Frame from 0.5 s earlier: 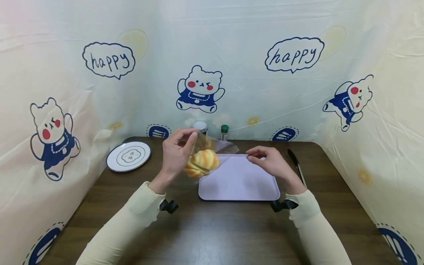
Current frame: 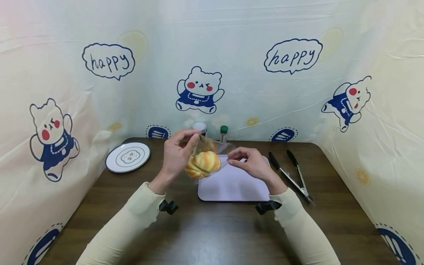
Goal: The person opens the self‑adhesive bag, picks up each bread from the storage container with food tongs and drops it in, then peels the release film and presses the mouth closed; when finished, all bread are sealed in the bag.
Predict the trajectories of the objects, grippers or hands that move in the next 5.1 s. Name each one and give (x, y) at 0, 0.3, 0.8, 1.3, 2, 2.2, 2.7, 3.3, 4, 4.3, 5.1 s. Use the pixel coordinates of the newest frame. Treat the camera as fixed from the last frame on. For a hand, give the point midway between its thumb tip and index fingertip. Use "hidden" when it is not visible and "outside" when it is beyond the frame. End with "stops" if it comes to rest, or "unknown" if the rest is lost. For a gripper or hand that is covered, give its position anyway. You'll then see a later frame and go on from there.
clear plastic bag of bread: (203, 163) (208, 162) (220, 161) (223, 162) (223, 161) (223, 160) (223, 158) (226, 161) (225, 167) (227, 166) (231, 161)
left hand: (192, 135) (191, 137) (187, 144) (187, 143) (187, 149) (188, 148) (188, 148) (195, 151) (215, 157) (216, 161) (195, 163)
right hand: (222, 160) (226, 157) (236, 148) (239, 146) (240, 150) (240, 149) (239, 151) (237, 149) (230, 154) (232, 153) (241, 148)

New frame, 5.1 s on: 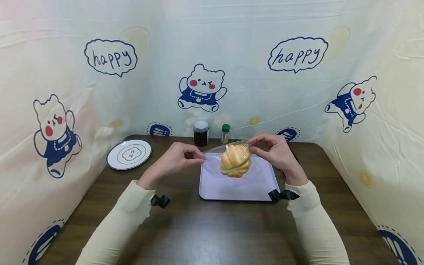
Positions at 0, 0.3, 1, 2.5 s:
clear plastic bag of bread: (233, 160) (231, 158) (222, 160) (179, 173)
left hand: (197, 162) (195, 157) (192, 149) (159, 153)

